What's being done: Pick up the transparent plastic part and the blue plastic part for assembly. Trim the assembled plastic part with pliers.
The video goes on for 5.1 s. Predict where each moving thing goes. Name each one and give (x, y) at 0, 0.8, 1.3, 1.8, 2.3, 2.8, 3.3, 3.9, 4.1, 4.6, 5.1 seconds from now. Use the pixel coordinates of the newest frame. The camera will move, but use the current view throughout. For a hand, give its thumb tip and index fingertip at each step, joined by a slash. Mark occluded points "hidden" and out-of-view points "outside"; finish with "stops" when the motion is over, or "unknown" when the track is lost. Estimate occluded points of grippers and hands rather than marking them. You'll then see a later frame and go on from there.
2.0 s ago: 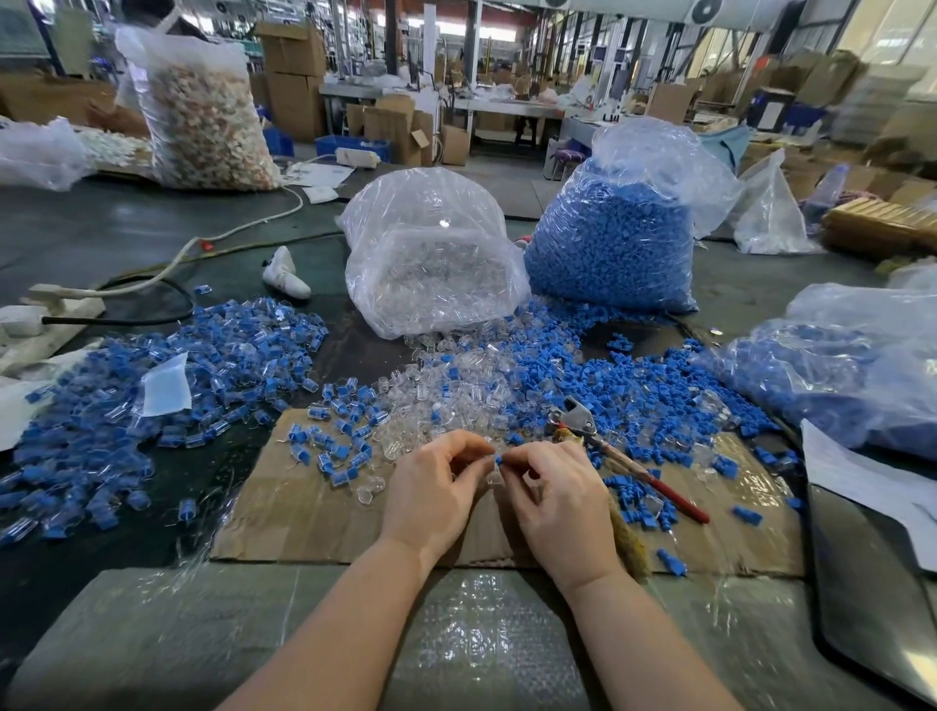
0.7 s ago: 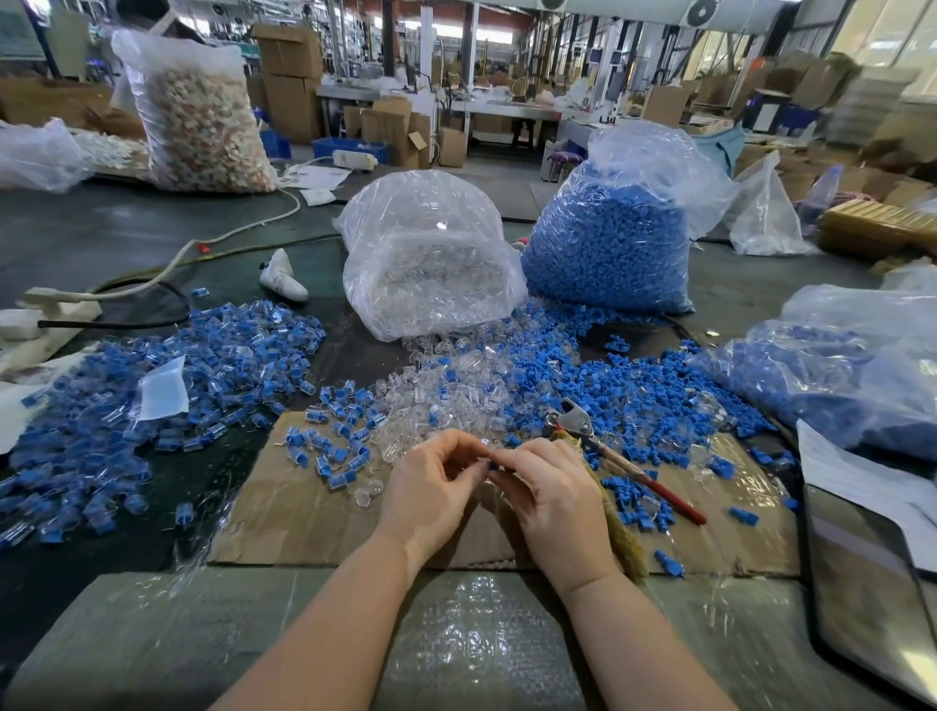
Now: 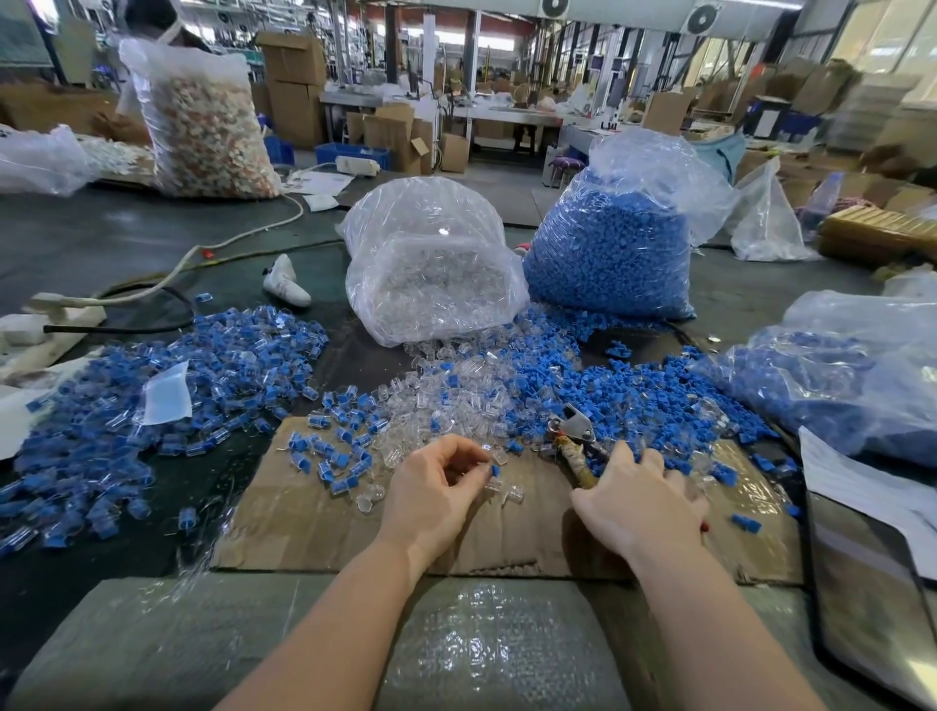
pliers with red and yellow handles: (589, 454) (588, 451) (584, 440) (543, 470) (538, 472) (541, 477) (542, 475) (587, 453) (599, 456) stops
blue plastic part: (495, 469) (492, 461) (488, 442) (478, 419) (477, 421) (479, 422) (477, 420) hidden hidden hidden hidden
transparent plastic part: (495, 482) (494, 475) (495, 454) (477, 427) (475, 427) (476, 428) (476, 428) hidden hidden hidden hidden
left hand: (489, 468)/(494, 462) (486, 462)/(490, 454) (483, 442)/(485, 433) (470, 428)/(472, 419) (465, 421)/(469, 417) (469, 423)/(473, 416) (466, 423)/(469, 415) (340, 413)/(347, 405) (384, 413)/(389, 398) (527, 482)/(521, 457) (490, 464)/(499, 442)
right hand: (577, 483)/(614, 452) (567, 466)/(605, 430) (577, 445)/(601, 433) (541, 506)/(531, 498) (546, 504)/(533, 495) (547, 495)/(538, 497) (543, 505)/(540, 504) (558, 462)/(601, 426) (560, 458)/(608, 422) (560, 452)/(605, 419) (520, 436)/(508, 437)

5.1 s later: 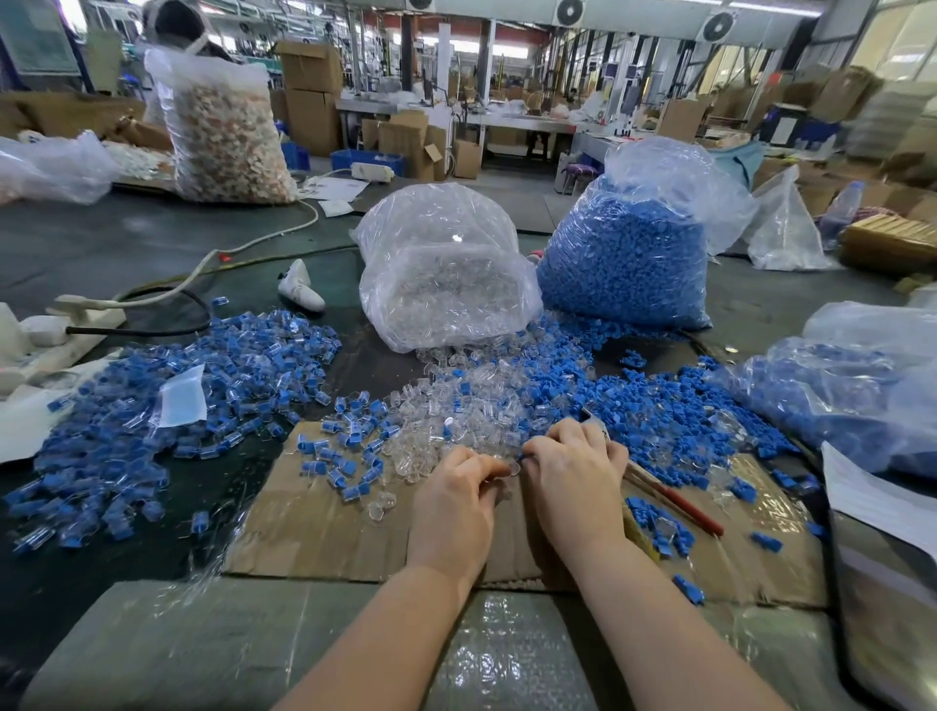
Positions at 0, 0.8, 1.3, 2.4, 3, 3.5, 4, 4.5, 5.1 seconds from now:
pliers with red and yellow handles: (632, 469) (632, 469) (632, 469) (632, 469) (632, 469) (609, 468) (567, 466) (549, 483) (552, 484)
blue plastic part: hidden (554, 482) (515, 477) (512, 484) (511, 479) (506, 469) (495, 423) (483, 421) (483, 425)
transparent plastic part: (511, 468) (502, 474) (503, 475) (505, 482) (509, 470) (509, 475) (494, 432) (479, 424) (480, 431)
left hand: (503, 474)/(512, 452) (499, 477)/(508, 455) (503, 473)/(512, 469) (499, 477)/(510, 472) (506, 476)/(504, 469) (499, 468)/(500, 462) (488, 427)/(489, 424) (473, 427)/(474, 424) (472, 429)/(472, 428)
right hand: (533, 446)/(521, 447) (542, 484)/(525, 464) (523, 484)/(517, 481) (500, 495)/(498, 463) (527, 479)/(536, 445) (591, 486)/(629, 471) (545, 462)/(560, 486) (550, 512)/(539, 503) (554, 508)/(545, 498)

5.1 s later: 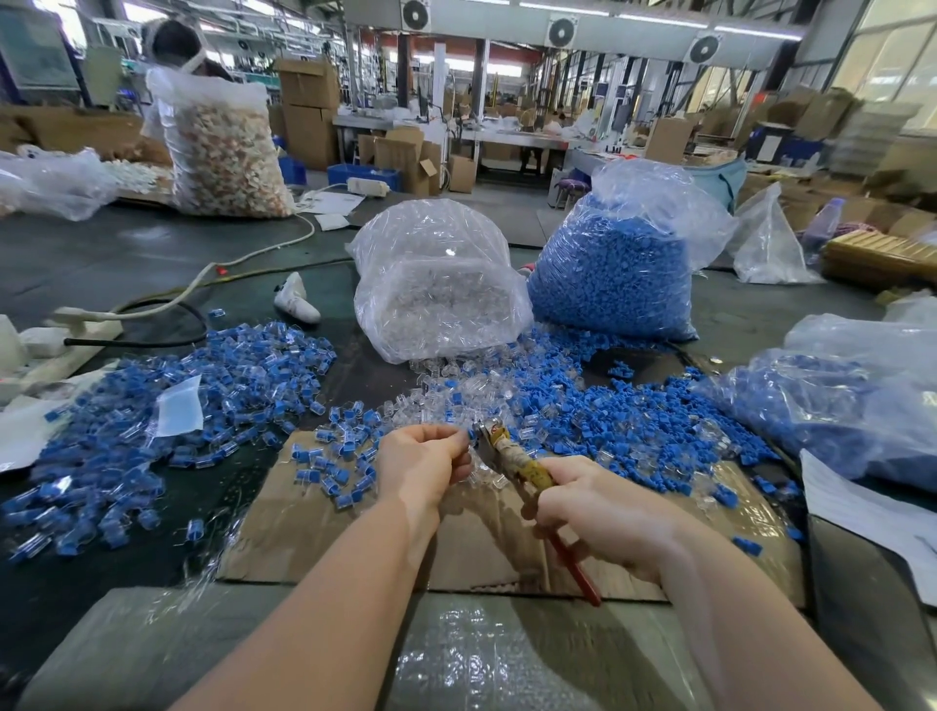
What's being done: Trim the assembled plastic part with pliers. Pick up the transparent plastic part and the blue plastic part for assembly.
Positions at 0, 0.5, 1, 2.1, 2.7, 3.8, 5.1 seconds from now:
pliers with red and yellow handles: (530, 482) (526, 485) (542, 475) (608, 476) stops
left hand: (462, 436)/(462, 435) (467, 437)/(465, 434) (453, 433)/(452, 433) (435, 469)/(440, 428) (480, 457)/(478, 414) (493, 470)/(507, 449) (493, 469)/(500, 469)
right hand: (540, 512)/(531, 502) (537, 504)/(531, 506) (537, 518)/(528, 501) (567, 472)/(613, 435) (571, 470)/(569, 430) (540, 452)/(535, 448) (537, 446)/(529, 451)

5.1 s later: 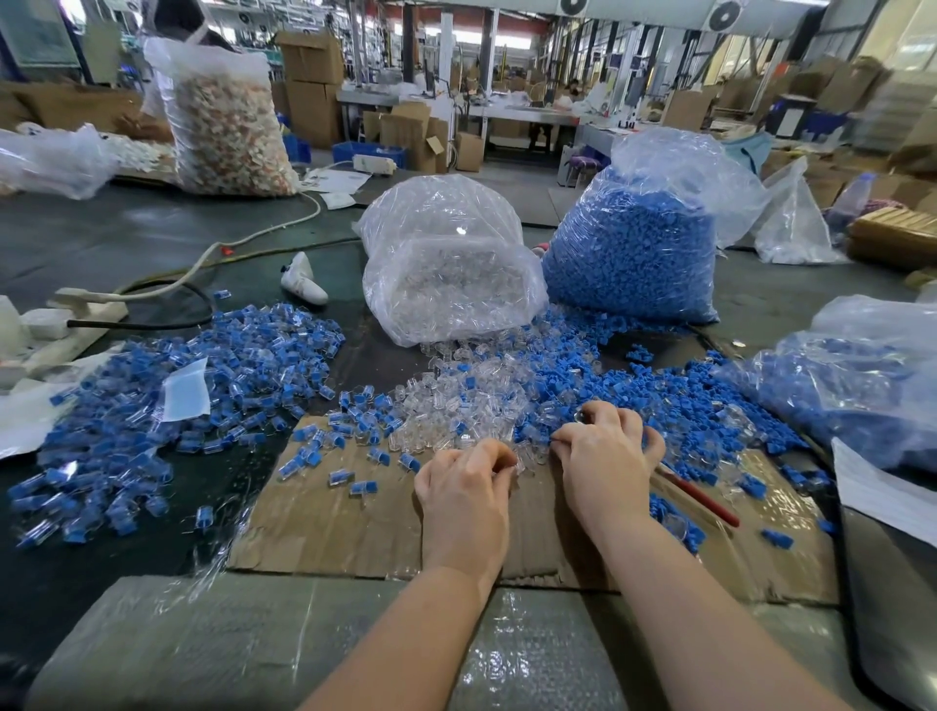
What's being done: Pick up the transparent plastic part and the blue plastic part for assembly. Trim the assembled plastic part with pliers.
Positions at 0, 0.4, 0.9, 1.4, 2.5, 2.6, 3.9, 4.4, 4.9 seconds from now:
pliers with red and yellow handles: (666, 475) (666, 475) (666, 475) (666, 475) (666, 475) (666, 475) (666, 475) (621, 445) (596, 417)
blue plastic part: hidden (536, 453) (527, 464) (523, 471) (524, 467) (524, 467) (523, 465) (521, 445) (512, 408)
transparent plastic part: (517, 463) (511, 461) (514, 463) (515, 471) (517, 467) (516, 467) (518, 464) (520, 454) (512, 417)
left hand: (510, 458)/(518, 458) (507, 456)/(515, 453) (510, 455)/(518, 449) (513, 459)/(520, 456) (513, 452)/(521, 449) (513, 452)/(521, 449) (519, 454)/(523, 451) (521, 442)/(524, 438) (507, 414)/(511, 413)
right hand: (555, 434)/(546, 439) (546, 457)/(549, 462) (537, 471)/(539, 477) (527, 480)/(541, 495) (533, 479)/(534, 484) (533, 477)/(533, 484) (529, 484)/(523, 466) (602, 469)/(654, 440) (571, 443)/(584, 473)

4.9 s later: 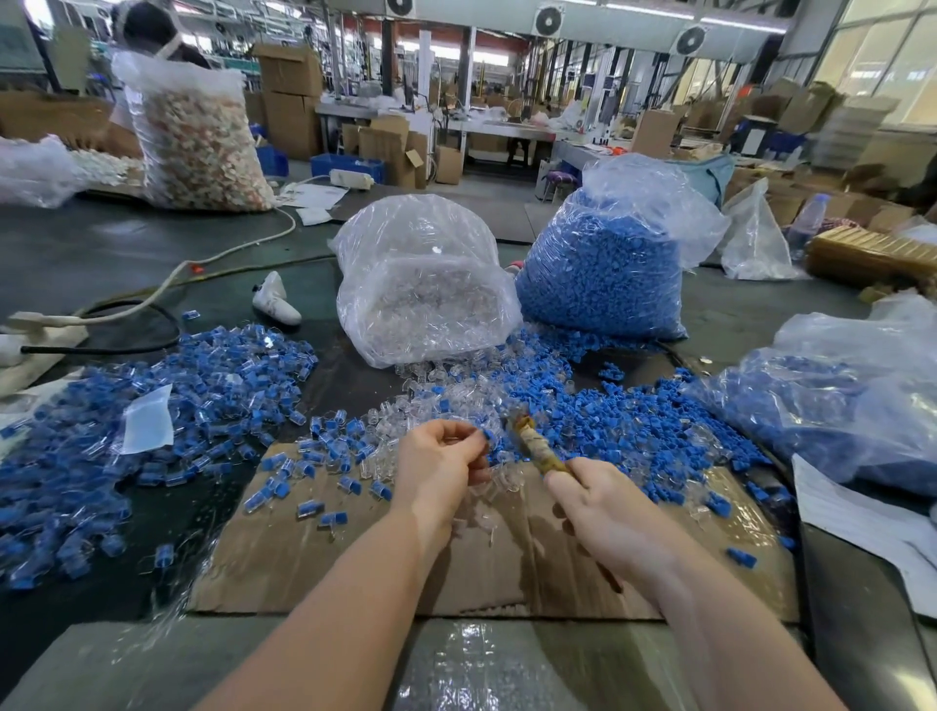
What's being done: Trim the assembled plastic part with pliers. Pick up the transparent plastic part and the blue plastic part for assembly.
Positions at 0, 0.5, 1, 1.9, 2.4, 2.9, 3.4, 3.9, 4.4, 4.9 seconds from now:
pliers with red and yellow handles: (552, 463) (533, 489) (525, 496) (585, 476) (601, 483) stops
left hand: (480, 439)/(483, 439) (466, 436)/(470, 435) (463, 445)/(464, 443) (337, 427)/(348, 417) (489, 475)/(486, 460) (507, 491)/(507, 473) (506, 494)/(500, 483) (512, 498)/(509, 488) (491, 486)/(496, 477) (497, 489)/(505, 470)
right hand: (542, 469)/(555, 499) (539, 527)/(531, 515) (533, 529)/(527, 526) (558, 484)/(602, 448) (560, 480)/(609, 437) (554, 463)/(540, 460) (557, 487)/(549, 493) (545, 476)/(532, 470) (537, 500)/(523, 486) (526, 493)/(519, 474)

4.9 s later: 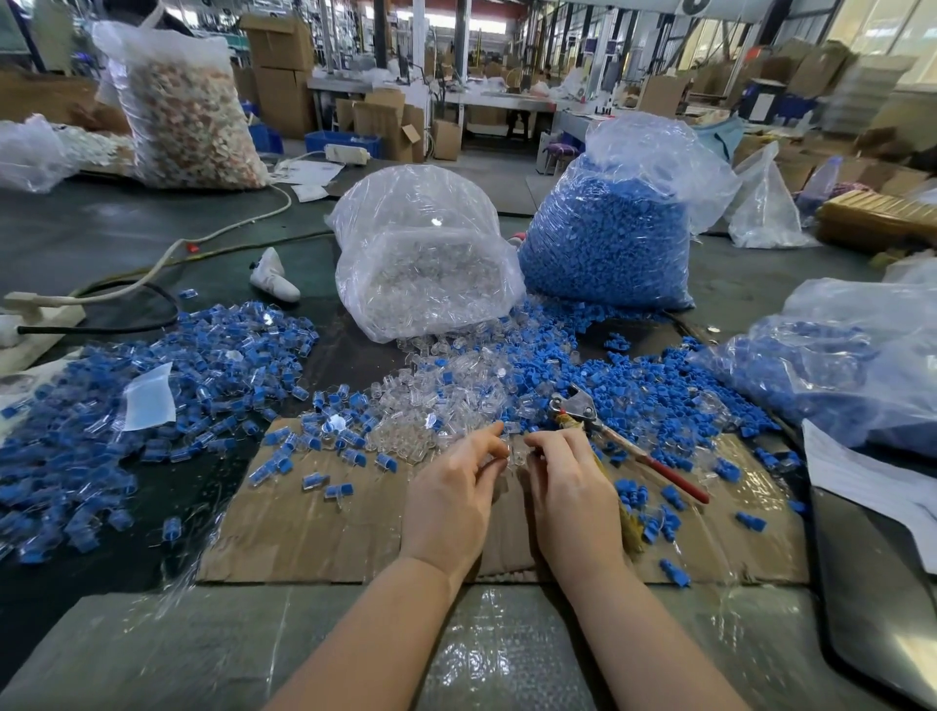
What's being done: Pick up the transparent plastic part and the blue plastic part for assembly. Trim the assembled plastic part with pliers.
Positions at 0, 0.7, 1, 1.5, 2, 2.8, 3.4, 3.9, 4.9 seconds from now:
pliers with red and yellow handles: (609, 450) (609, 450) (609, 450) (609, 450) (609, 450) (609, 450) (591, 433) (590, 437) (547, 471)
blue plastic part: hidden (530, 456) (519, 455) (507, 455) (507, 464) (504, 463) (504, 466) (503, 462) (483, 419)
transparent plastic part: (507, 452) (501, 458) (500, 456) (495, 457) (498, 463) (498, 465) (502, 476) (501, 476) (482, 427)
left hand: (504, 458)/(511, 440) (499, 455)/(505, 456) (498, 458)/(506, 446) (490, 455)/(499, 445) (495, 459)/(509, 453) (494, 456)/(511, 450) (499, 461)/(504, 456) (497, 458)/(502, 452) (473, 416)/(475, 412)
right hand: (532, 462)/(525, 444) (544, 460)/(532, 439) (527, 458)/(523, 457) (511, 465)/(520, 479) (509, 476)/(524, 490) (502, 476)/(499, 450) (573, 443)/(607, 415) (588, 443)/(617, 453) (555, 501)/(535, 497)

